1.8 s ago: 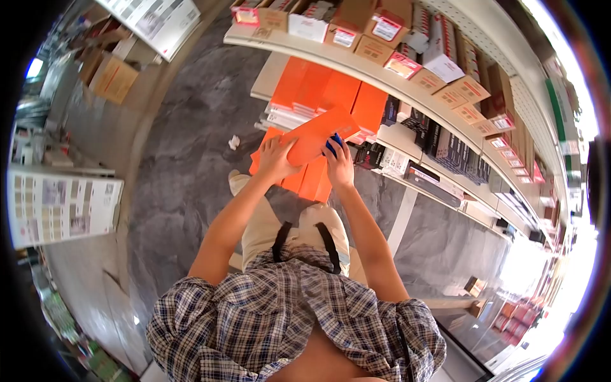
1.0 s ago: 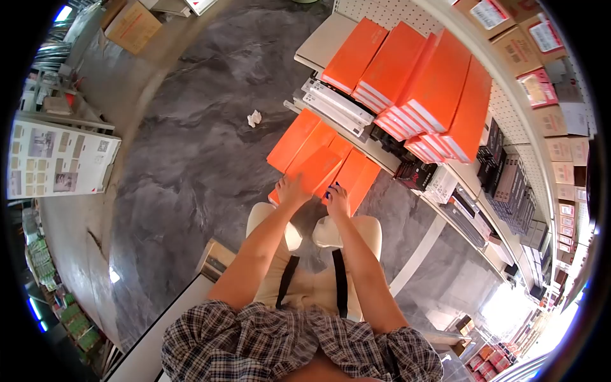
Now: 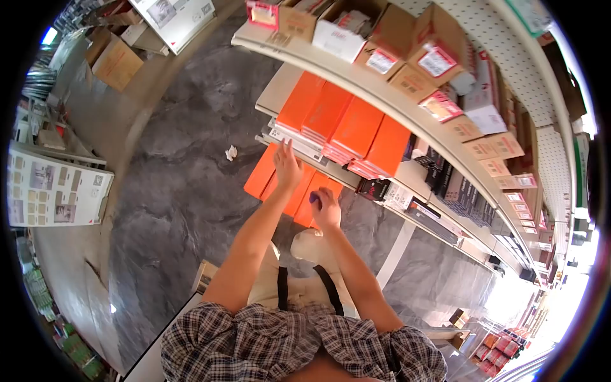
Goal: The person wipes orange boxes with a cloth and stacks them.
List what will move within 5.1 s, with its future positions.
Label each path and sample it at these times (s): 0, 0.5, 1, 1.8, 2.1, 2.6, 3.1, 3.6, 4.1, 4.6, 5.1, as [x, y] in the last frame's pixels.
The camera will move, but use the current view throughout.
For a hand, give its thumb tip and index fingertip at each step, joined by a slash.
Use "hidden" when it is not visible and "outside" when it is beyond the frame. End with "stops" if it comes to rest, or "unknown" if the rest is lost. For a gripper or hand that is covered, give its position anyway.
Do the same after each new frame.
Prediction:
blue cloth: [314, 198] [300, 168] [288, 152] hidden hidden hidden hidden [323, 126] [308, 128] [346, 124] [362, 130]
long orange box: [300, 101] [300, 101] [300, 94] [260, 127] [340, 131] [358, 144] [356, 143] [359, 138] [361, 137] [363, 140] [367, 143]
left hand: [298, 160]/[290, 140] [288, 138]/[284, 114] [285, 123]/[297, 112] [229, 172]/[240, 150] [279, 146]/[299, 134] [297, 176]/[311, 125] [300, 171]/[308, 119] [301, 160]/[306, 114] [304, 159]/[307, 112] [307, 153]/[310, 108] [315, 152]/[318, 108]
right hand: [318, 200]/[316, 193] [303, 158]/[310, 145] [290, 148]/[298, 138] [281, 152]/[276, 130] [345, 154]/[350, 138] [345, 170]/[354, 154] [346, 178]/[362, 168] [321, 133]/[331, 125] [307, 134]/[310, 117] [343, 131]/[350, 119] [360, 135]/[368, 124]

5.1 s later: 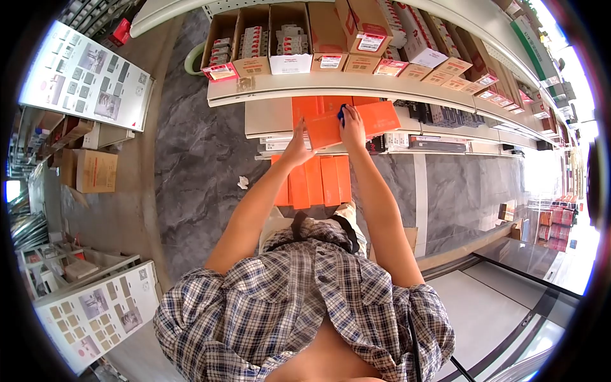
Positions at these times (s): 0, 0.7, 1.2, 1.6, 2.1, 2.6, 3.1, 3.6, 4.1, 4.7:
blue cloth: [342, 115] [321, 134] [367, 127] [358, 130] [379, 128] [374, 122] [368, 112] [372, 109] [378, 128] [372, 178]
long orange box: [351, 124] [352, 123] [358, 123] [363, 120] [334, 129] [332, 128] [329, 127] [330, 127] [333, 126] [318, 183]
left hand: [318, 149]/[302, 117] [316, 150]/[302, 116] [332, 150]/[322, 116] [349, 142]/[350, 108] [331, 148]/[337, 115] [328, 146]/[338, 114] [328, 146]/[329, 112] [327, 144]/[329, 110] [326, 137]/[330, 111] [328, 204]/[307, 184]
right hand: [343, 119]/[344, 108] [325, 146]/[322, 134] [364, 133]/[366, 125] [357, 139]/[356, 128] [378, 133]/[380, 124] [375, 126]/[374, 119] [367, 116]/[366, 108] [373, 111]/[372, 103] [378, 133]/[379, 124] [374, 169]/[373, 169]

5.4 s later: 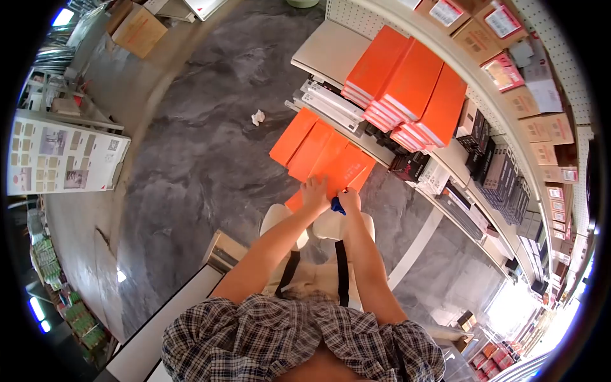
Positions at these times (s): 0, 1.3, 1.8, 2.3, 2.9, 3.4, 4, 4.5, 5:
blue cloth: [337, 204] [372, 161] [355, 140] [340, 122] hidden hidden hidden [395, 85] [414, 93]
long orange box: [327, 179] [330, 161] stops
long orange box: [378, 61] [378, 61] [377, 65] [376, 68] [361, 70] [427, 116] [428, 110] [434, 103] [430, 107]
left hand: [327, 198]/[324, 174] [358, 110]/[358, 84] [346, 87]/[338, 74] [357, 80]/[350, 77] [284, 80]/[297, 80] [384, 80]/[384, 71] [363, 123]/[373, 64] [371, 115]/[365, 62] [371, 113]/[370, 63]
right hand: [338, 189]/[344, 187] [379, 148]/[379, 140] [352, 104]/[368, 87] [345, 117]/[363, 98] [371, 126]/[377, 88] [417, 142]/[424, 115] [415, 143]/[425, 115] [393, 87]/[413, 83] [413, 104]/[421, 94]

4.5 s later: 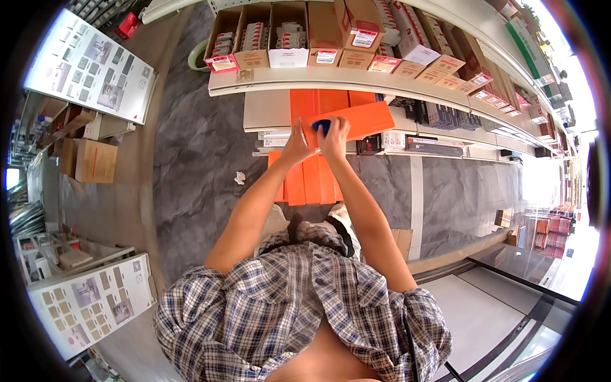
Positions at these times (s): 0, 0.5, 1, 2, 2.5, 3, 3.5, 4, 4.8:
blue cloth: [322, 126] [336, 115] [306, 124] [336, 131] [331, 122] [345, 118] [379, 111] [373, 104] [359, 106]
long orange box: [348, 123] [349, 123] [351, 121] [352, 122] [341, 115] stops
left hand: [319, 149]/[297, 119] [319, 147]/[300, 117] [321, 147]/[300, 116] [322, 148]/[303, 114] [308, 137]/[293, 103] [318, 139]/[322, 103] [322, 132]/[336, 104] stops
right hand: [322, 128]/[331, 117] [339, 122]/[341, 112] [310, 130]/[306, 121] [345, 140]/[336, 132] [337, 132]/[331, 122] [347, 128]/[345, 116] [378, 116]/[381, 109] [375, 109]/[375, 101] [360, 114]/[358, 104]

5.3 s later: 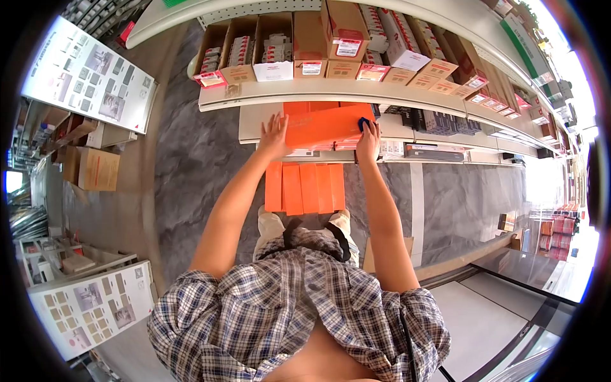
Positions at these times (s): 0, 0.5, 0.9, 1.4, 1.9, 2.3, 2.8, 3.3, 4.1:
blue cloth: [364, 124] [285, 139] [286, 125] [371, 116] [340, 154] [346, 194] [339, 212] [355, 207] [335, 207]
long orange box: [328, 125] [327, 124] [331, 123] [328, 124] [339, 124] [340, 143] [336, 188] [346, 189] [327, 186]
left hand: [291, 151]/[287, 114] [288, 150]/[275, 117] [290, 148]/[279, 118] [292, 151]/[279, 116] [314, 149]/[312, 113] [323, 168]/[322, 136] [324, 210]/[325, 186] [352, 208]/[338, 195] [332, 209]/[324, 203]
right hand: [364, 132]/[364, 122] [294, 149]/[288, 138] [291, 133]/[284, 124] [372, 123]/[372, 113] [347, 160]/[345, 153] [359, 175]/[358, 178] [346, 193]/[346, 194] [354, 193]/[358, 189] [337, 197]/[343, 191]

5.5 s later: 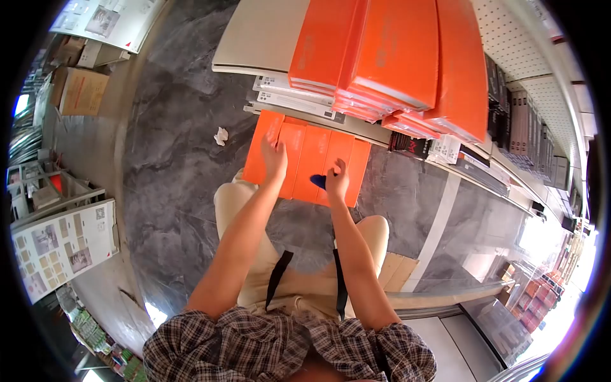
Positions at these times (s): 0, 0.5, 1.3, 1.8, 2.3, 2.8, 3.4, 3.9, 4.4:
blue cloth: [319, 180] [304, 180] [318, 228] [389, 249] [415, 204] [415, 70] [349, 27] [359, 39] [483, 79]
long orange box: [323, 40] [326, 35] [231, 123] [432, 112] [457, 96] [476, 100] [477, 103] [472, 107] [454, 101]
left hand: [285, 140]/[269, 132] [319, 78]/[300, 62] [174, 170]/[174, 156] [201, 71]/[236, 51] [347, 86]/[288, 15] [317, 147]/[295, 20] [323, 132]/[317, 21] [326, 139]/[322, 17] [328, 137]/[319, 31]
right hand: [334, 170]/[343, 161] [328, 159]/[335, 143] [356, 185]/[373, 152] [440, 215]/[480, 143] [447, 170]/[464, 123] [473, 50]/[469, 66] [342, 73]/[335, 28] [341, 81]/[339, 42] [467, 93]/[476, 70]

